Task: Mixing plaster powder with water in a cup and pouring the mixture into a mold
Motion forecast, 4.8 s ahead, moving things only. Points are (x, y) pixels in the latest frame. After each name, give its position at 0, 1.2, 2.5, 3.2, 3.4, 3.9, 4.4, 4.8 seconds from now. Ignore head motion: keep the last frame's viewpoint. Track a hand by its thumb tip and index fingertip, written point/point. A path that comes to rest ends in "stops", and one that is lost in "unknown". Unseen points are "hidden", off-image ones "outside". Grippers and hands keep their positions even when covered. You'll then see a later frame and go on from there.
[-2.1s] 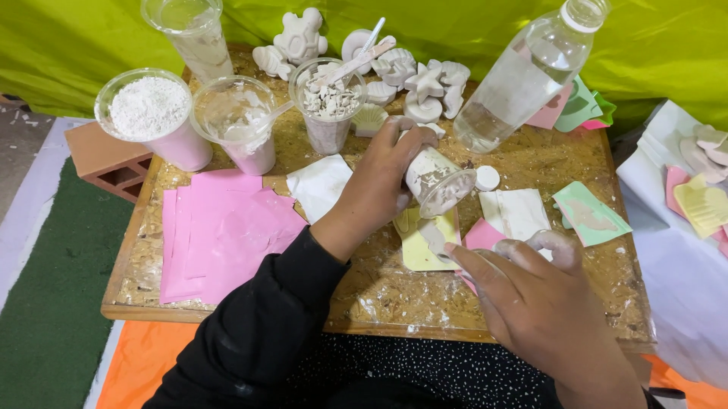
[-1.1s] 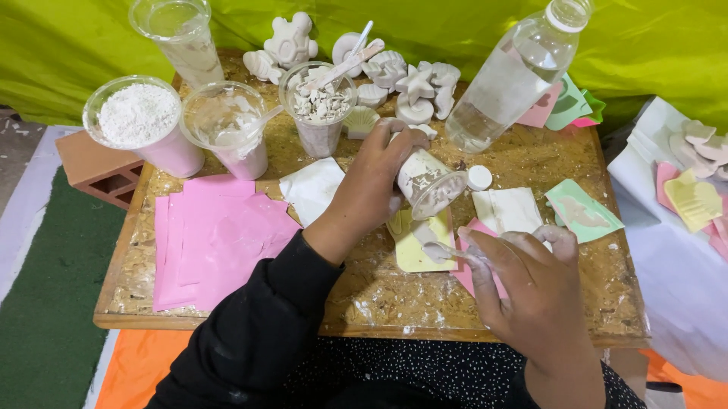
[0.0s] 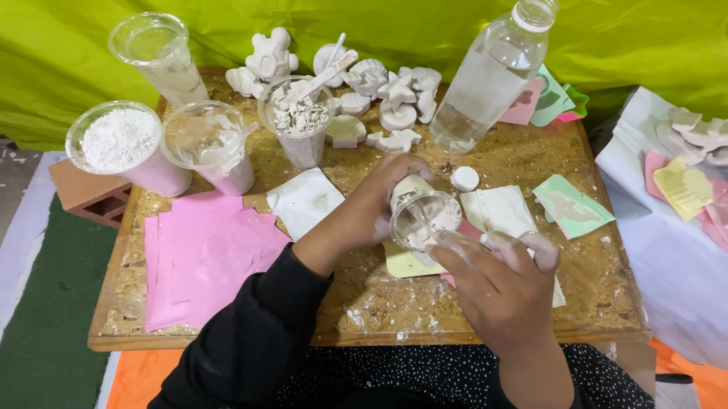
small clear plastic cup of plaster mix: (421, 212) (422, 209) (417, 206) (420, 212) (418, 210) (416, 204) (406, 193) (403, 173)
plaster-coated plastic spoon: (453, 236) (465, 244) (449, 254) (459, 252) (452, 253) (461, 267) (451, 257) (451, 248)
left hand: (428, 224)/(434, 180) (390, 185)/(429, 169) (375, 181)/(420, 166) (373, 185)/(425, 170) (376, 184)/(423, 171) (374, 184)/(418, 163) (362, 190)/(405, 152) (384, 195)/(391, 146)
right hand: (457, 257)/(435, 250) (470, 254)/(462, 261) (477, 280)/(509, 330) (506, 288)/(481, 284) (503, 291)/(475, 285) (516, 303)/(488, 301) (501, 281)/(472, 279) (500, 282)/(486, 280)

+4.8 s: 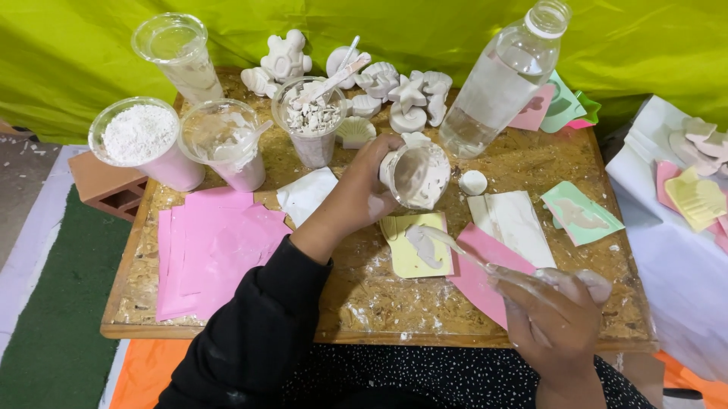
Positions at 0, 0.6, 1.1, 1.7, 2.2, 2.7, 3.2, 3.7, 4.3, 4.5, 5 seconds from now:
small clear plastic cup of plaster mix: (414, 175) (422, 199) (431, 180) (440, 176) (439, 181) (436, 181) (403, 165) (392, 176) stops
plaster-coated plastic spoon: (460, 250) (460, 213) (484, 168) (500, 167) (490, 190) (486, 196) (436, 182) (418, 179) stops
left hand: (395, 196)/(403, 148) (410, 226)/(426, 167) (431, 224)/(440, 160) (438, 217)/(422, 168) (424, 211)/(416, 163) (419, 209)/(414, 168) (413, 201)/(411, 153) (397, 220)/(381, 165) (391, 226)/(375, 244) (400, 227)/(388, 244) (396, 238)/(386, 252)
right hand: (508, 285)/(494, 283) (508, 235)/(505, 226) (513, 209)/(525, 175) (474, 238)/(490, 182) (501, 260)/(474, 208) (437, 266)/(460, 216) (459, 255)/(465, 214) (455, 248)/(462, 210) (455, 251)/(458, 217) stops

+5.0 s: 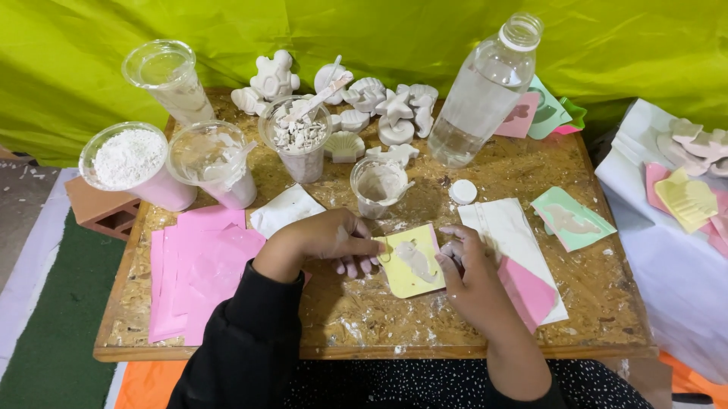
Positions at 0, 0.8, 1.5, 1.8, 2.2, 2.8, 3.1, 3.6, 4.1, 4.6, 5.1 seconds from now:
yellow seahorse mold: (412, 260) (402, 262) stops
left hand: (384, 248)/(376, 262) (370, 255)/(360, 263) (372, 256)/(362, 265) (371, 254)/(363, 264) (370, 249)/(362, 260) (375, 247)/(363, 263) (375, 247)/(361, 263) (375, 248)/(359, 263) (369, 250)/(361, 261) stops
right hand: (447, 258)/(447, 230) (437, 258)/(442, 228) (436, 256)/(440, 232) (439, 255)/(444, 229) (437, 255)/(443, 228) (431, 270)/(432, 239) (419, 274)/(407, 251) (426, 264)/(426, 233) (419, 269)/(419, 218) (448, 267)/(451, 225) (453, 263)/(451, 228)

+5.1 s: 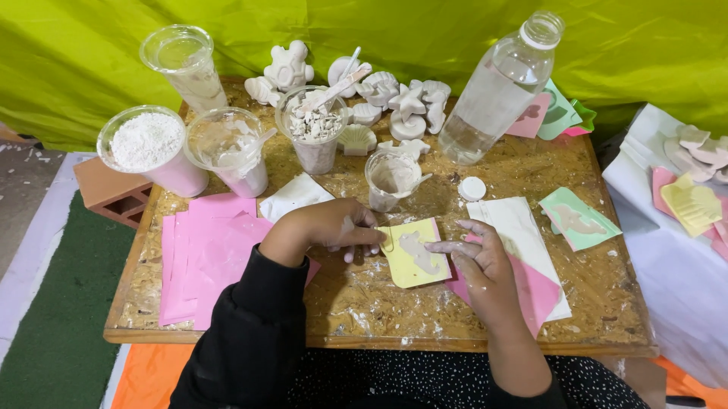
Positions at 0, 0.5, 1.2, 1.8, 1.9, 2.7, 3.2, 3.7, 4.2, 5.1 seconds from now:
small clear plastic cup of plaster mix: (392, 181) (392, 181) (392, 181) (392, 181) (392, 181) (392, 181) (392, 181) (392, 181) (393, 177) (382, 160)
plaster-coated plastic spoon: (417, 183) (417, 183) (417, 183) (417, 183) (417, 183) (417, 183) (417, 183) (417, 183) (419, 182) (388, 175)
left hand: (382, 240)/(373, 252) (381, 240)/(372, 252) (388, 239)/(379, 251) (385, 235)/(377, 247) (384, 235)/(378, 247) (385, 228)/(380, 235) (382, 223)/(381, 232) (376, 218)/(365, 223) (405, 214)/(384, 138) (394, 191)/(372, 150)
right hand: (464, 258)/(463, 224) (454, 254)/(469, 216) (455, 254)/(482, 205) (453, 253)/(477, 205) (455, 252)/(483, 204) (451, 255)/(467, 208) (453, 256)/(464, 212) (459, 254)/(474, 211) (462, 244)/(488, 200) (479, 231)/(493, 192)

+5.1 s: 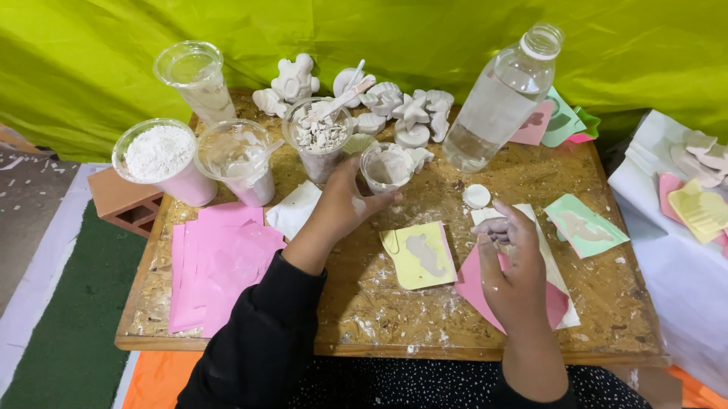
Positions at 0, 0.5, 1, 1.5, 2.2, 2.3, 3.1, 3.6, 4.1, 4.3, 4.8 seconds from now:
yellow seahorse mold: (421, 254) (423, 258) (422, 256) (424, 254) (423, 254) (424, 255) (419, 256) (420, 249) (414, 252) (414, 257) (395, 247)
plaster-smudged pink sheet: (495, 286) (495, 286) (495, 286) (495, 286) (513, 296) (520, 294) (471, 288) (476, 304) (485, 297) (493, 277) (448, 325)
left hand: (399, 201)/(377, 160) (395, 227)/(376, 236) (398, 231)/(389, 239) (399, 232)/(389, 240) (404, 235)/(403, 239) (404, 234)/(400, 241) (404, 234)/(395, 244) (404, 234)/(394, 246) (404, 235)/(396, 243) (401, 236)/(395, 243) (405, 230)/(396, 223)
right hand: (484, 241)/(497, 202) (470, 279)/(474, 243) (461, 276)/(469, 241) (467, 276)/(466, 243) (545, 303)/(556, 295) (557, 296)/(565, 284) (500, 331)/(508, 324) (529, 326)/(537, 326) (489, 352)/(493, 352) (541, 318)/(551, 307) (509, 383)/(509, 342)

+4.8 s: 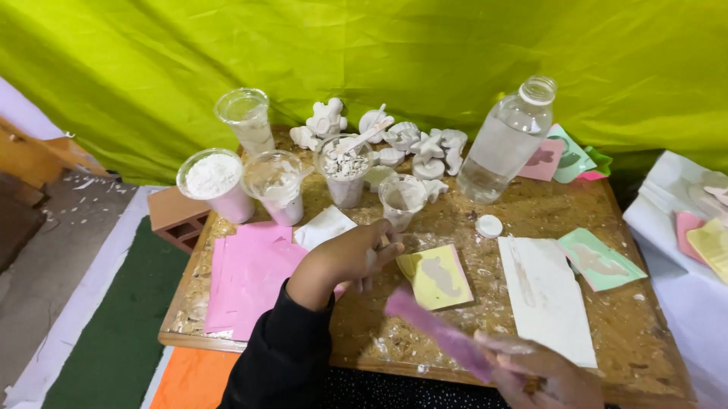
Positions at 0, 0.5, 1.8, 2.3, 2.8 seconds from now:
plaster-smudged pink sheet: (438, 331) (442, 299) (610, 239) (622, 239) (610, 241)
left hand: (401, 247)/(395, 243) (378, 292)/(393, 311) (436, 310)/(453, 308) (439, 316)/(456, 316) (440, 323)/(455, 323)
right hand: (501, 393)/(496, 349) (463, 356)/(460, 343) (613, 255)/(608, 250) (605, 302)/(578, 264) (580, 285)/(572, 247)

